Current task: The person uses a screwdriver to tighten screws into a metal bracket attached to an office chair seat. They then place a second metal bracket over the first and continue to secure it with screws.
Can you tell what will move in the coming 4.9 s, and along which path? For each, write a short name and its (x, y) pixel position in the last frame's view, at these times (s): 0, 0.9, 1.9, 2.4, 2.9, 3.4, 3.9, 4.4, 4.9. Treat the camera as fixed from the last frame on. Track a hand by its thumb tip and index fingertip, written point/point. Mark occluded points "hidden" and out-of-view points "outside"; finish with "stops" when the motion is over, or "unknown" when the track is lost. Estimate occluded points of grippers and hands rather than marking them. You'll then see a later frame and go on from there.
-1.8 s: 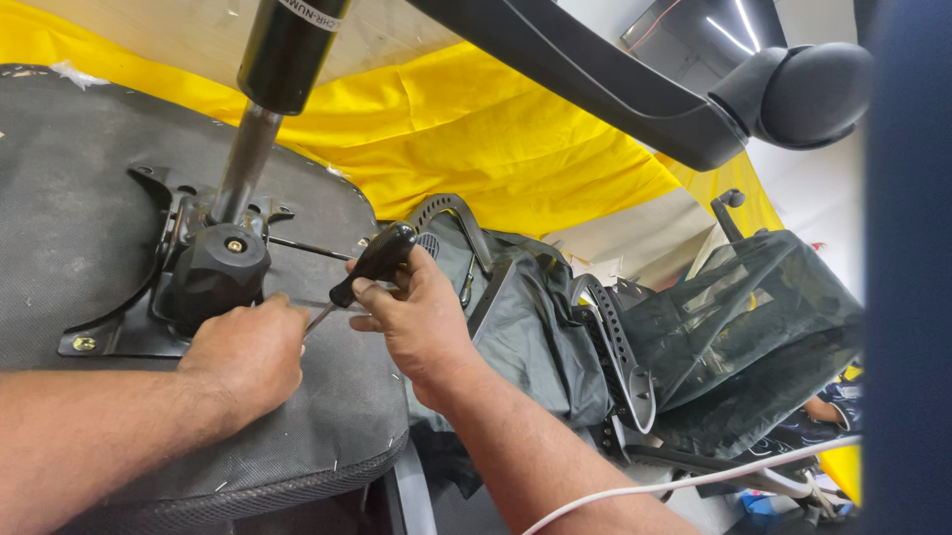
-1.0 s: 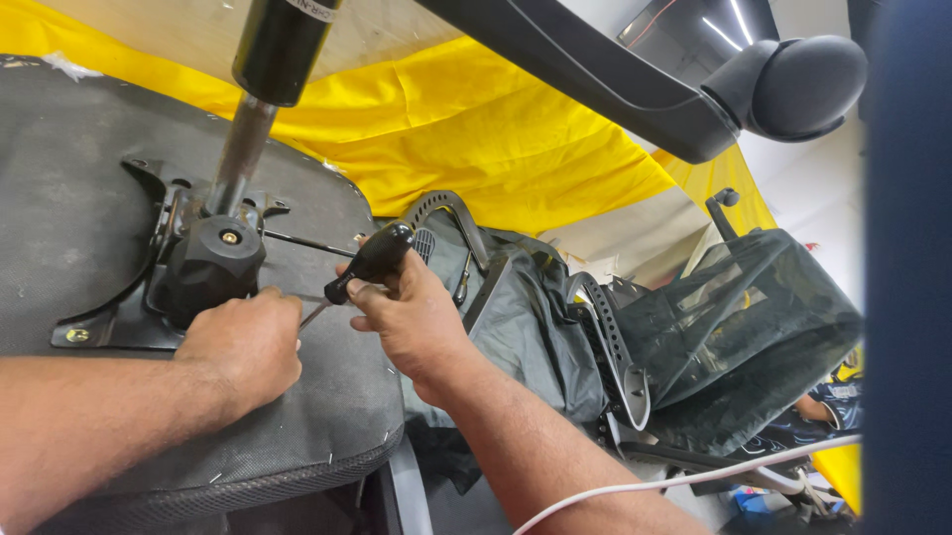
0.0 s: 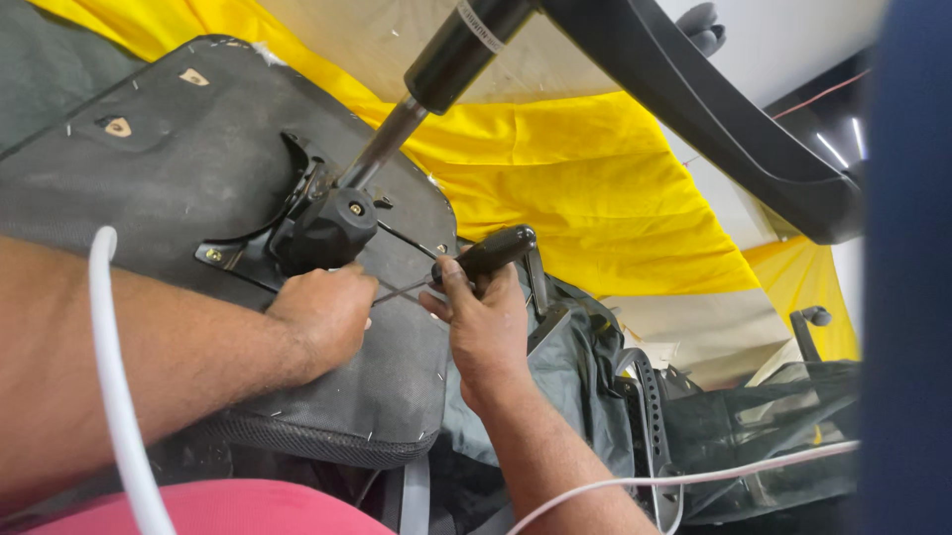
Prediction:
black-handled screwdriver: (470, 265) (469, 263) (462, 254) (453, 247) (443, 245) (452, 256) (458, 262) (454, 260) (441, 255)
left hand: (366, 323)/(360, 309) (391, 328)/(379, 313) (389, 317)/(378, 306) (392, 323)/(374, 317) (386, 325)/(379, 318) (365, 322)/(385, 301) (368, 325)/(374, 320) (370, 319)/(380, 317) (378, 309)/(371, 313)
right hand: (445, 264)/(460, 253) (458, 273)/(470, 238) (453, 267)/(462, 230) (438, 265)/(445, 226) (411, 264)/(427, 239) (405, 272)/(435, 251) (412, 275)/(432, 273) (412, 274)/(433, 262) (406, 279)/(431, 259)

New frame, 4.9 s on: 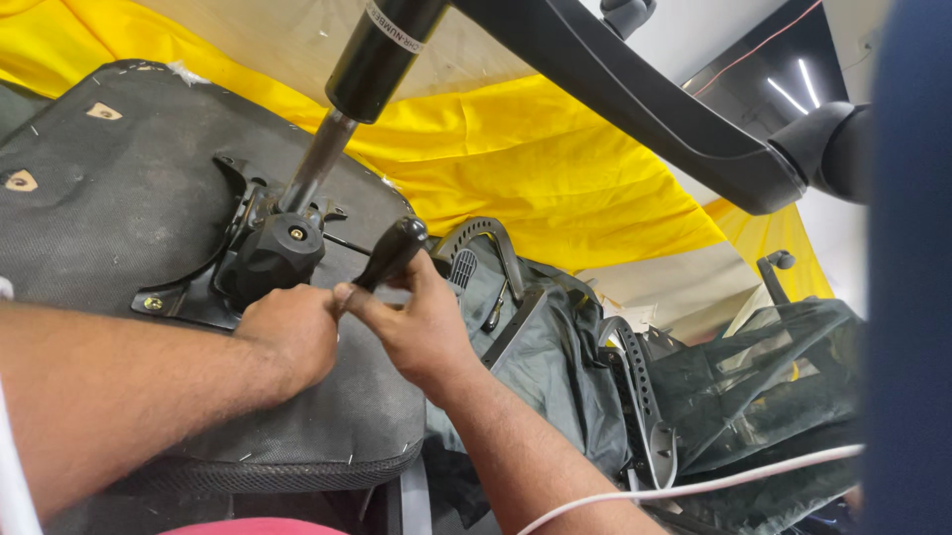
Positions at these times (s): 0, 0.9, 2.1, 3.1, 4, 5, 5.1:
right hand: (346, 295)/(372, 270) (360, 274)/(382, 243) (381, 260)/(404, 187) (399, 253)/(433, 188) (404, 253)/(434, 195) (389, 239)/(443, 207) (388, 238)/(433, 186)

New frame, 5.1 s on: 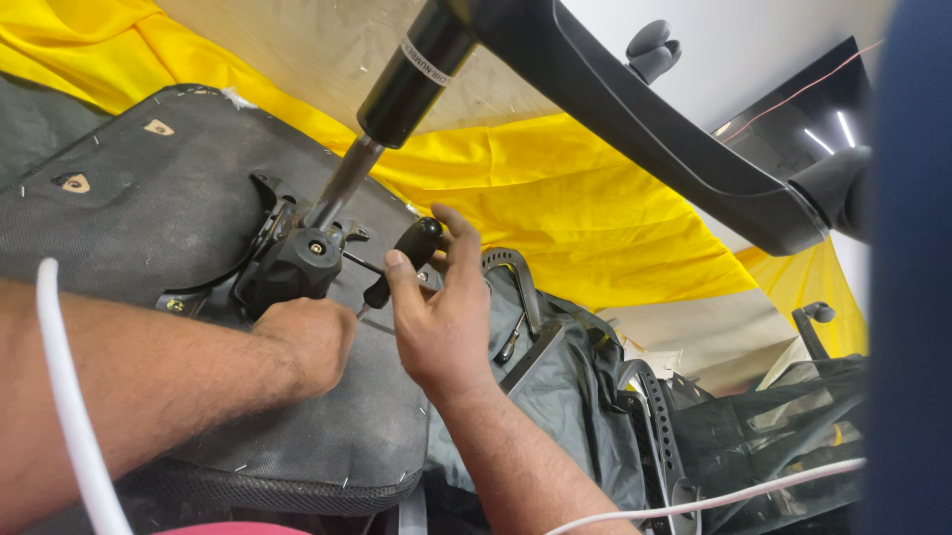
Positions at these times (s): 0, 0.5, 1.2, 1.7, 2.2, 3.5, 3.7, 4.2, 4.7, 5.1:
left hand: (326, 353)/(328, 349) (325, 349)/(338, 332) (334, 351)/(334, 340) (328, 348)/(332, 338) (324, 350)/(332, 342) (320, 343)/(328, 339) stops
right hand: (394, 256)/(440, 208) (399, 259)/(444, 223) (400, 263)/(449, 227) (402, 276)/(440, 257) (380, 270)/(424, 241) (406, 264)/(440, 243) (430, 259)/(431, 213) (417, 254)/(446, 216) (404, 257)/(444, 215) (405, 270)/(420, 216)

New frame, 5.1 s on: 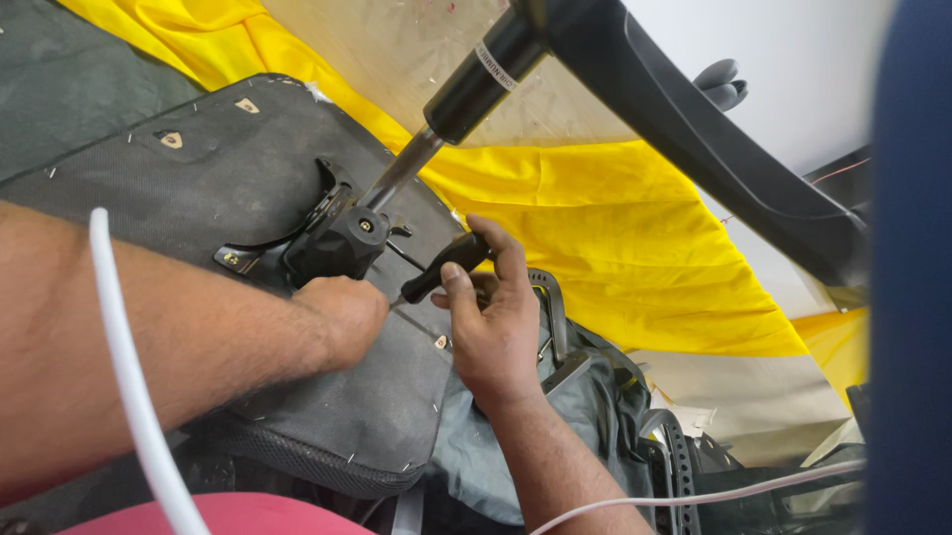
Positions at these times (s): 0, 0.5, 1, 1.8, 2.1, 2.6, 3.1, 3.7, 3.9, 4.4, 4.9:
black-handled screwdriver: (434, 273) (442, 273) (451, 273) (449, 267) (448, 262) (441, 268) (450, 269) (453, 266) (447, 268) (449, 266) (448, 273)
left hand: (352, 331)/(357, 330) (348, 337)/(365, 327) (352, 336)/(379, 318) (353, 341)/(363, 334) (355, 340)/(362, 333) (359, 337)/(363, 332) (355, 340)/(360, 333) (355, 343)/(367, 334) (358, 342)/(369, 329) (354, 340)/(365, 335) (349, 340)/(360, 333)
right hand: (447, 275)/(470, 227) (458, 270)/(478, 223) (470, 263)/(502, 223) (468, 258)/(492, 215) (466, 263)/(484, 208) (457, 266)/(481, 218) (465, 269)/(518, 213) (479, 271)/(506, 217) (471, 266)/(493, 219) (469, 262)/(490, 216) (462, 268)/(487, 216)

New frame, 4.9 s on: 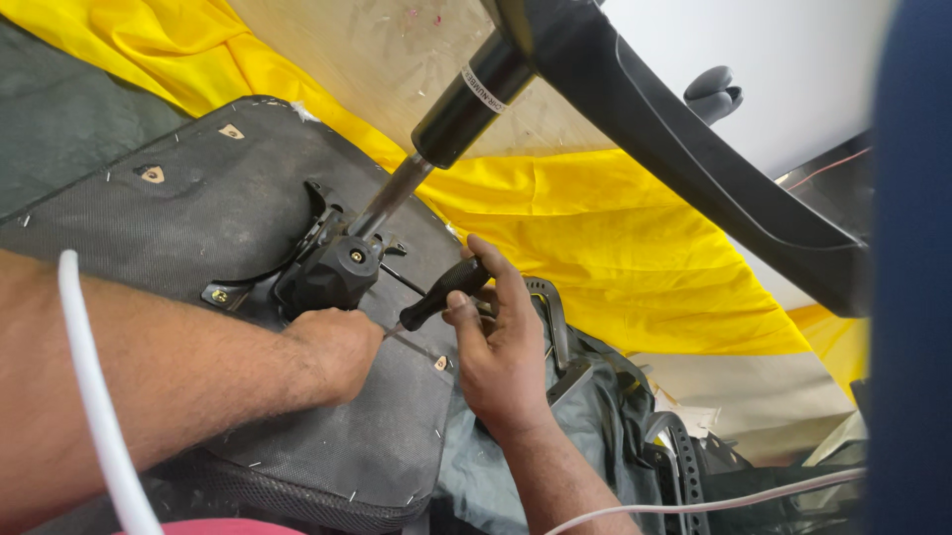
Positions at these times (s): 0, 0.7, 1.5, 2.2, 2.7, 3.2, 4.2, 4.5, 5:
right hand: (446, 296)/(472, 241) (442, 288)/(487, 278) (458, 292)/(462, 239) (445, 293)/(457, 242) (452, 282)/(471, 232) (453, 278)/(476, 242) (455, 292)/(468, 246) (439, 288)/(471, 264) (451, 284)/(474, 248)

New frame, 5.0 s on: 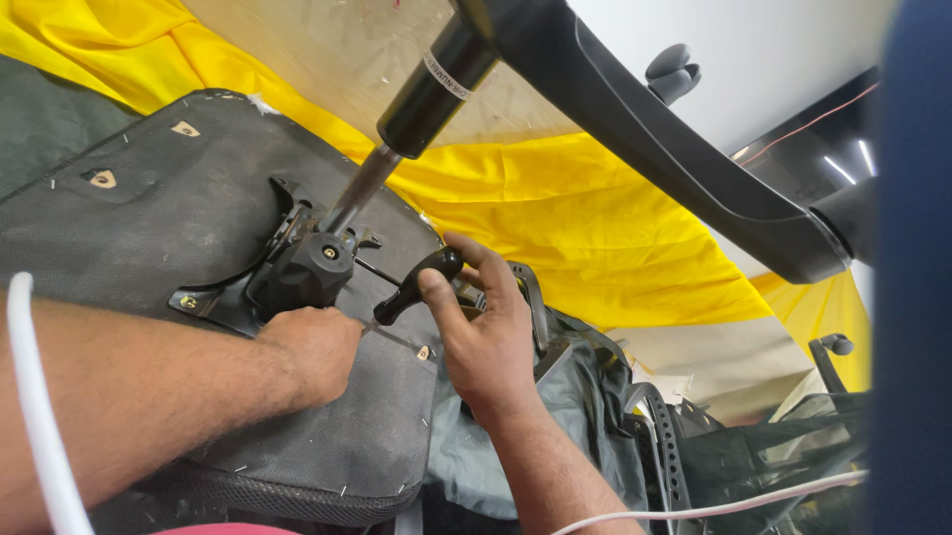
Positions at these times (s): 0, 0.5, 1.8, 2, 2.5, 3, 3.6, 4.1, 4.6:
right hand: (426, 277)/(446, 239) (432, 271)/(436, 227) (427, 278)/(435, 243) (421, 276)/(431, 242) (410, 279)/(434, 239) (403, 277)/(425, 237) (413, 287)/(435, 239) (409, 286)/(433, 237) (405, 289)/(425, 239)

